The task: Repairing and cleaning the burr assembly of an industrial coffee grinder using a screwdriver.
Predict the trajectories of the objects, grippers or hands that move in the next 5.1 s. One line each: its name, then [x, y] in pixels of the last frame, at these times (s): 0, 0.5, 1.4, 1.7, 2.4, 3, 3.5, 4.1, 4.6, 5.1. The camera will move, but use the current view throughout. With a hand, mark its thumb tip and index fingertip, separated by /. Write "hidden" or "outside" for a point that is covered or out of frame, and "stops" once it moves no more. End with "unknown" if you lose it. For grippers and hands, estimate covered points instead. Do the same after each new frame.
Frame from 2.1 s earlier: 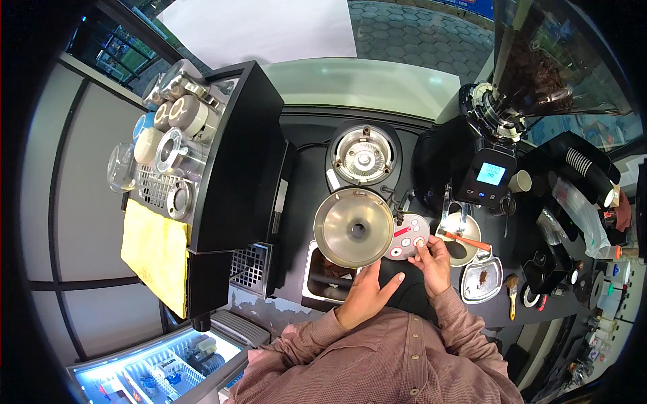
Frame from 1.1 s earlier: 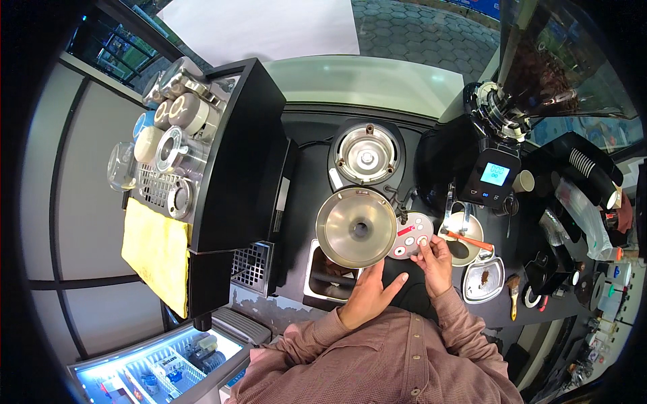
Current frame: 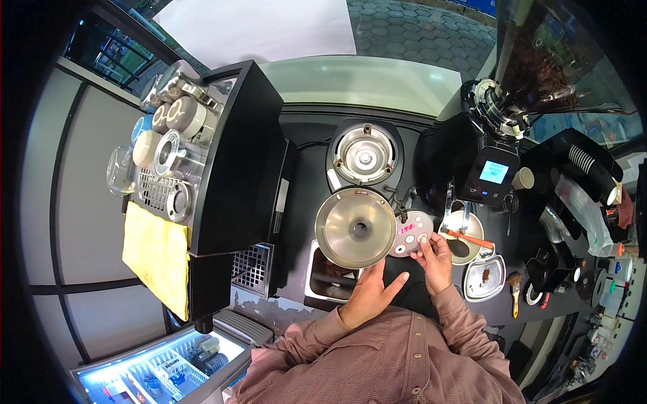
silver burr carrier with tabs: [168, 151] [168, 151] [168, 151] [168, 151] [168, 151] [168, 151] [168, 151] [168, 151] [190, 127] [238, 374]
left hand: [407, 278]/[379, 243] [408, 277]/[381, 242] [407, 263]/[382, 228] [427, 296]/[419, 255] [434, 344]/[440, 326] [379, 381]/[389, 367] [363, 386]/[352, 375] [258, 371]/[275, 374] [248, 382]/[265, 369] [215, 362]/[243, 346]
right hand: [423, 238]/[422, 234] [423, 238]/[422, 233] [418, 228]/[420, 214] [428, 244]/[406, 234] [435, 357]/[442, 312] [420, 334]/[416, 333] [368, 384]/[337, 362] [254, 288]/[252, 255] [192, 147]/[203, 92] [264, 390]/[217, 359]

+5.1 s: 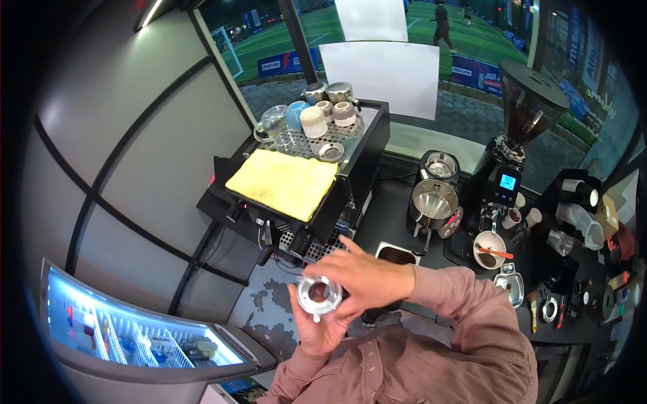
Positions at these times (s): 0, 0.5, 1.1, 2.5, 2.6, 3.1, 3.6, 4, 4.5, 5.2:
silver burr carrier with tabs: [318, 294] [314, 304] [324, 297] outside outside hidden hidden hidden hidden hidden
dark steel burr ring: [331, 153] [342, 148] [390, 183] outside outside hidden hidden hidden hidden hidden
left hand: [290, 286]/[332, 271] [290, 285]/[316, 294] [317, 270]/[332, 297] outside/[556, 401] outside unknown
right hand: [338, 315]/[311, 267] [331, 157]/[354, 143] [391, 175]/[383, 192] outside unknown

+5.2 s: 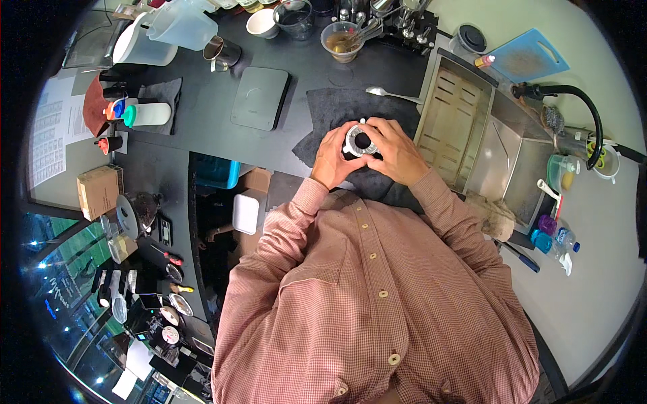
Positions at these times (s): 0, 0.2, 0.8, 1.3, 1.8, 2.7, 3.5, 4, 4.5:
red and black screwdriver: [169, 256] [169, 256] [169, 256] [169, 256] [169, 256] [169, 256] [169, 256] [169, 248] [190, 250]
left hand: [368, 159]/[355, 122] [369, 159]/[355, 123] [364, 160]/[346, 117] [289, 241]/[286, 169] [216, 300]/[221, 288] [225, 322]/[221, 319] [195, 302]/[196, 300] [189, 309]/[190, 306] [207, 313]/[207, 308]
right hand: [368, 158]/[363, 125] [368, 158]/[363, 125] [367, 155]/[365, 118] [278, 226]/[261, 167] [245, 252]/[243, 243] [203, 314]/[210, 310] [202, 308]/[203, 302] [184, 244]/[177, 235] [204, 247]/[206, 238]

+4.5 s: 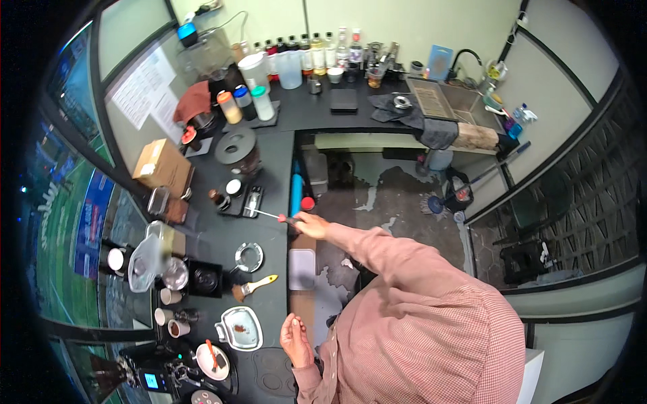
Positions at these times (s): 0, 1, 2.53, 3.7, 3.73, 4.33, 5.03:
red and black screwdriver: [282, 218] [461, 163] [433, 103] [436, 104] stops
left hand: [294, 320]/[292, 314] [411, 137]/[409, 137] [392, 113]/[391, 111] [402, 115]/[403, 112] stops
right hand: [296, 223]/[295, 220] [465, 177]/[463, 176] [442, 116]/[443, 116] [444, 118]/[445, 117] unknown

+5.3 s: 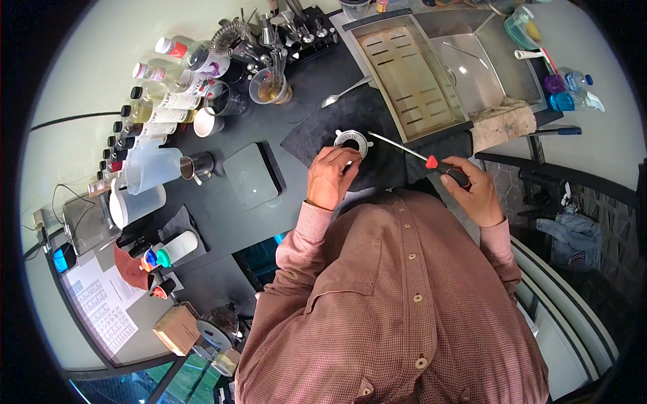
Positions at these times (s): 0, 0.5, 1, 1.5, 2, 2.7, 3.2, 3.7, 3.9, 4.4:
red and black screwdriver: [427, 161] [420, 167] [417, 161] [413, 157] [374, 152] [368, 150] [363, 150] [365, 145] [368, 144] [361, 149]
right hand: [445, 179]/[448, 161] [442, 182]/[443, 160] [439, 176]/[438, 152] [434, 171]/[432, 146] [403, 162]/[388, 138] [379, 159]/[392, 123] [372, 149]/[387, 127] [374, 142]/[387, 122] [375, 143]/[392, 120] [368, 153]/[375, 121]

